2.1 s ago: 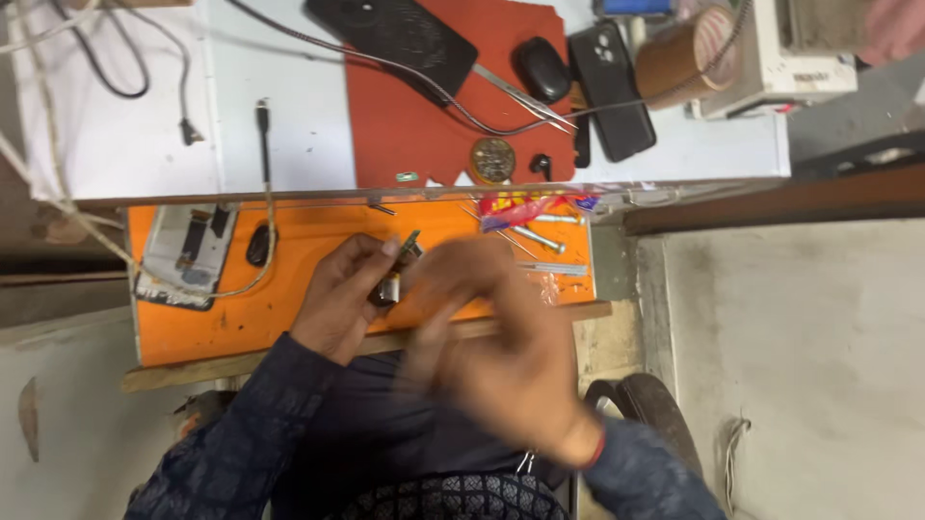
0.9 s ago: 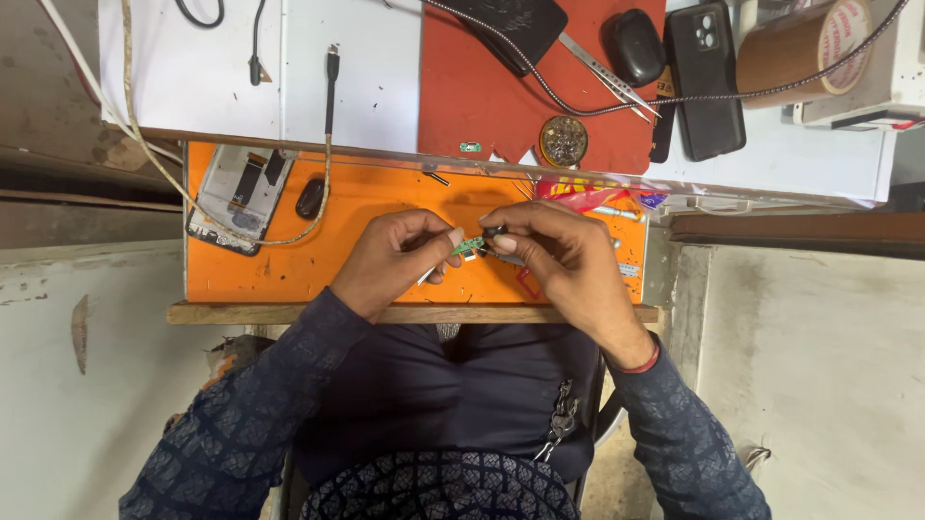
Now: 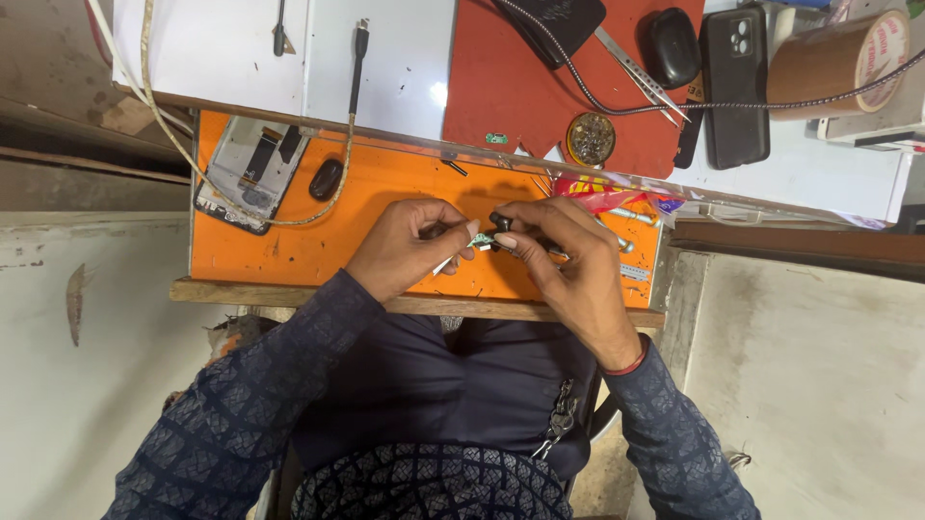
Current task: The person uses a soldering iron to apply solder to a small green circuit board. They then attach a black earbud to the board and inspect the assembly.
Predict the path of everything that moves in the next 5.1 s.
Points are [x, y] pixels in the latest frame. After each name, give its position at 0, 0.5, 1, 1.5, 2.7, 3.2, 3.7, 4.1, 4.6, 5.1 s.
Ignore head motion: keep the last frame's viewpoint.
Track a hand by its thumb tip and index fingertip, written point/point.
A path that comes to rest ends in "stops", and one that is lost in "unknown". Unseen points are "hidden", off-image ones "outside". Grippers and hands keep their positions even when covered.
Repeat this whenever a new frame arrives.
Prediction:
black earbud: [500, 222] [494, 239] [498, 237] [498, 237] [485, 237] [485, 234] [494, 246] stops
right hand: [506, 240]/[505, 213] [504, 242]/[497, 217] [505, 248]/[499, 225] [513, 240]/[506, 219] [506, 245]/[496, 224] [507, 245]/[494, 224] [535, 252]/[482, 223] [532, 253]/[483, 224] [528, 250]/[485, 224] [526, 245]/[489, 223]

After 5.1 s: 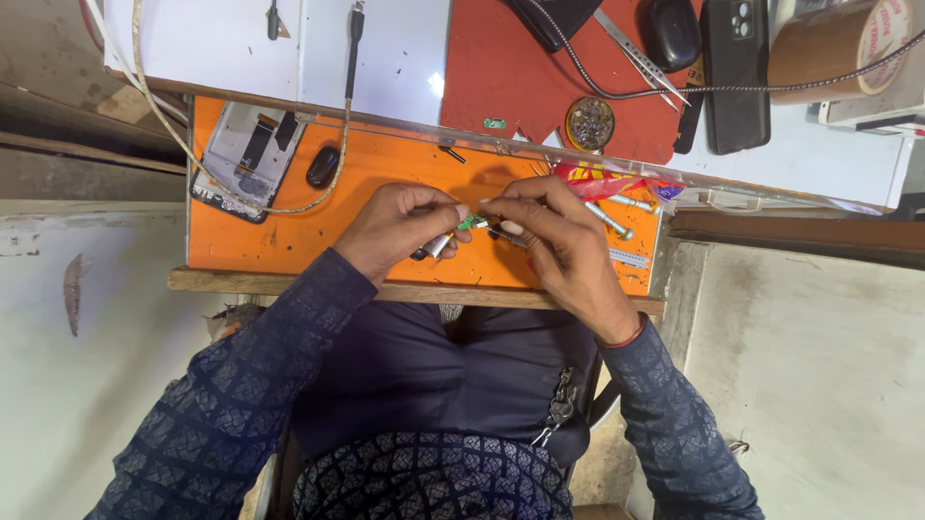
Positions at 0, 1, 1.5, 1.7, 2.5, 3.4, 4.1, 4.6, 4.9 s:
black earbud: [494, 228] [498, 218] [483, 220] [478, 224] [474, 214] stops
left hand: [459, 212]/[467, 218] [465, 217]/[469, 225] [462, 222]/[468, 230] [462, 222]/[468, 232] [456, 221]/[467, 219] [455, 220]/[454, 195] stops
right hand: [523, 229]/[485, 205] [508, 222]/[503, 205] [502, 229]/[489, 201] [500, 235]/[482, 205] [486, 229]/[482, 202] stops

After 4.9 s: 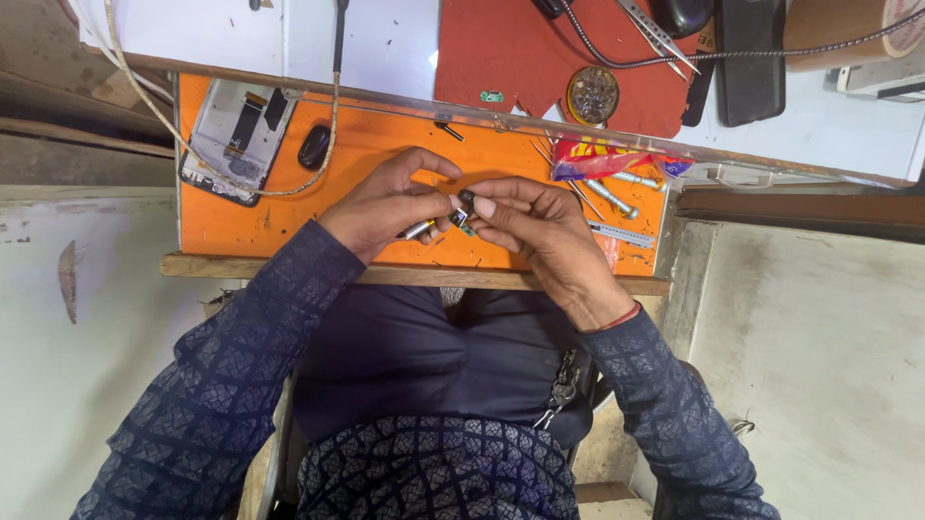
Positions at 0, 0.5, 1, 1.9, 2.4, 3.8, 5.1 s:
black earbud: [465, 196] [469, 197] [468, 202] [468, 201] [467, 199] [468, 200] [465, 251]
left hand: [450, 205]/[453, 179] [452, 204]/[452, 176] [448, 206]/[453, 176] [450, 202]/[453, 174] [449, 201]/[452, 173] [449, 203]/[454, 175] [448, 186]/[446, 172]
right hand: [490, 205]/[476, 192] [487, 206]/[478, 189] [481, 218]/[476, 189] [485, 217]/[478, 186] [484, 216]/[478, 187] [482, 217]/[479, 186] [480, 260]/[467, 236]

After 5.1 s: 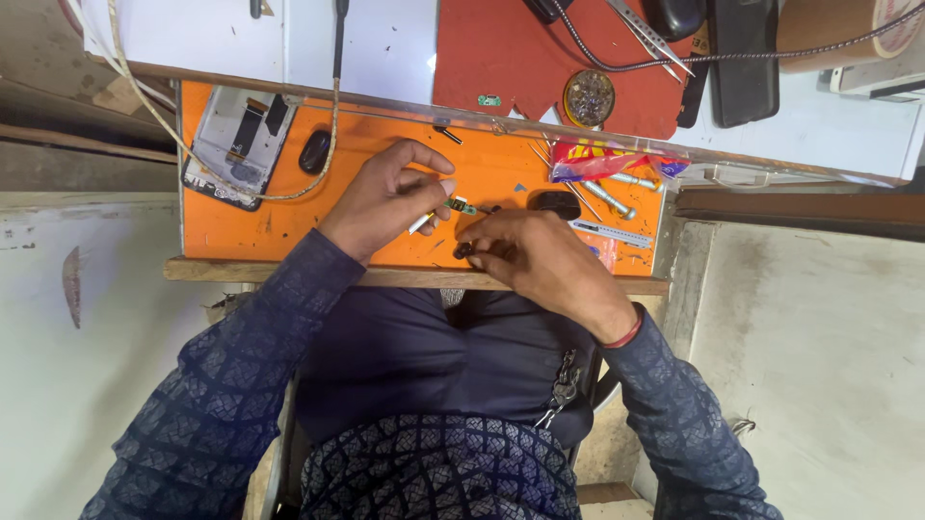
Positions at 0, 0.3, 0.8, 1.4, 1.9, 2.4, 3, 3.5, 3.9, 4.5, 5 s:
black earbud case assembly with battery and green circuit board: [434, 214] [428, 210] [424, 217] [422, 223] [422, 223] [420, 215] [424, 214] [422, 215] [404, 224] [439, 260] [441, 214]
black earbud: hidden hidden hidden hidden hidden [532, 188] [585, 196] [575, 198] [509, 178] [463, 147] [463, 147]
left hand: [448, 186]/[445, 173] [442, 186]/[442, 171] [439, 194]/[435, 178] [438, 201]/[439, 193] [437, 203]/[439, 196] [438, 194]/[440, 186] [444, 193]/[446, 186] [441, 193]/[446, 183] [426, 208]/[433, 200] [466, 246]/[468, 241] [451, 159]/[468, 182]
right hand: [480, 260]/[466, 236] [487, 188]/[459, 144] [455, 190]/[439, 145] [468, 186]/[446, 119] [465, 183]/[447, 124] [537, 205]/[533, 175] [596, 207]/[577, 186] [588, 206]/[565, 193] [513, 195]/[512, 174] [550, 153]/[548, 131] [532, 184]/[531, 166]

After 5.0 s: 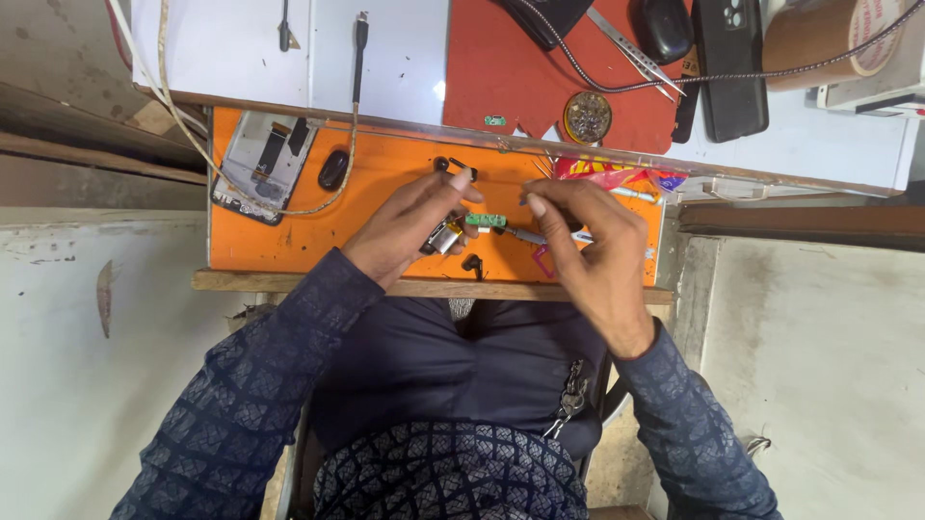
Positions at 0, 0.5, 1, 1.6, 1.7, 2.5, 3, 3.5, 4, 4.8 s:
black earbud case assembly with battery and green circuit board: [449, 234] [473, 218] [490, 208] [503, 206] [502, 209] [493, 209] [487, 214] [500, 211] [475, 203] [333, 148]
left hand: [458, 182]/[474, 204] [461, 196]/[481, 178] [479, 209]/[492, 171] [480, 209]/[486, 170] [476, 224]/[487, 174] [483, 216]/[488, 193] [472, 189]/[479, 192] [479, 199]/[475, 188] [461, 188]/[474, 177] [315, 107]/[370, 126]
right hand: [535, 205]/[534, 188] [480, 240]/[493, 217] [500, 226]/[501, 205] [533, 210]/[522, 198] [537, 210]/[521, 200] [497, 236]/[496, 217] [495, 243]/[496, 217] [501, 233]/[507, 207] [539, 222]/[536, 199] [602, 217]/[591, 197]

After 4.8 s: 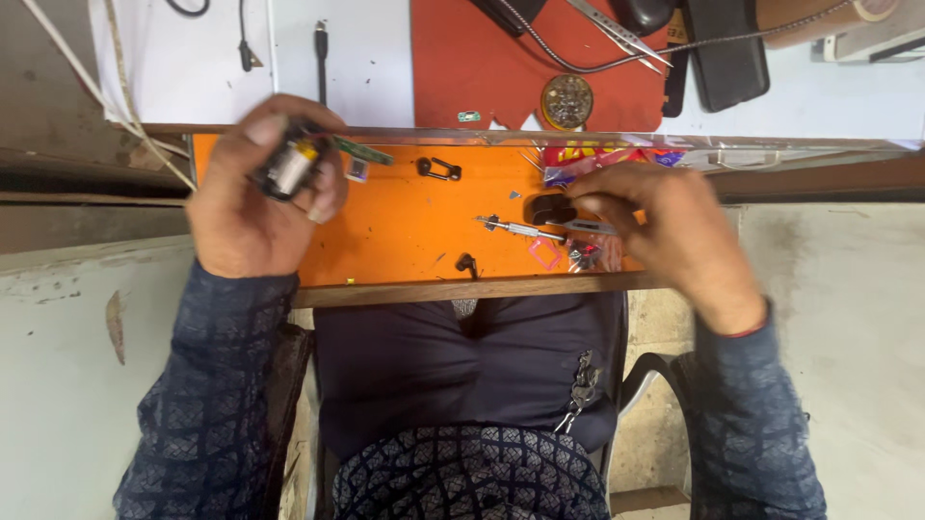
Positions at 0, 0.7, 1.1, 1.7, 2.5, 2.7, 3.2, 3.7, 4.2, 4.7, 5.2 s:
black earbud case assembly with battery and green circuit board: [293, 163] [212, 147] [225, 150] [233, 147] [229, 127] [225, 137] [249, 147] [385, 167] [452, 214] [461, 234] [452, 234]
black earbud: hidden hidden hidden hidden hidden hidden hidden [422, 239] [504, 227] [507, 231] [499, 230]
left hand: [268, 125]/[330, 137] [165, 112]/[250, 120] [178, 116]/[266, 124] [184, 111]/[273, 117] [180, 100]/[238, 116] [174, 96]/[258, 106] [202, 115]/[284, 107] [348, 149]/[383, 136] [444, 198]/[451, 186] [469, 231]/[472, 220] [475, 242]/[475, 222]
right hand: [583, 204]/[571, 185] [471, 280]/[456, 259] [478, 256]/[463, 236] [480, 264]/[468, 243] [365, 239]/[366, 169] [319, 197]/[340, 131] [368, 198]/[357, 153] [435, 249]/[406, 223] [514, 233]/[511, 212] [519, 224]/[508, 213] [511, 232]/[508, 215]

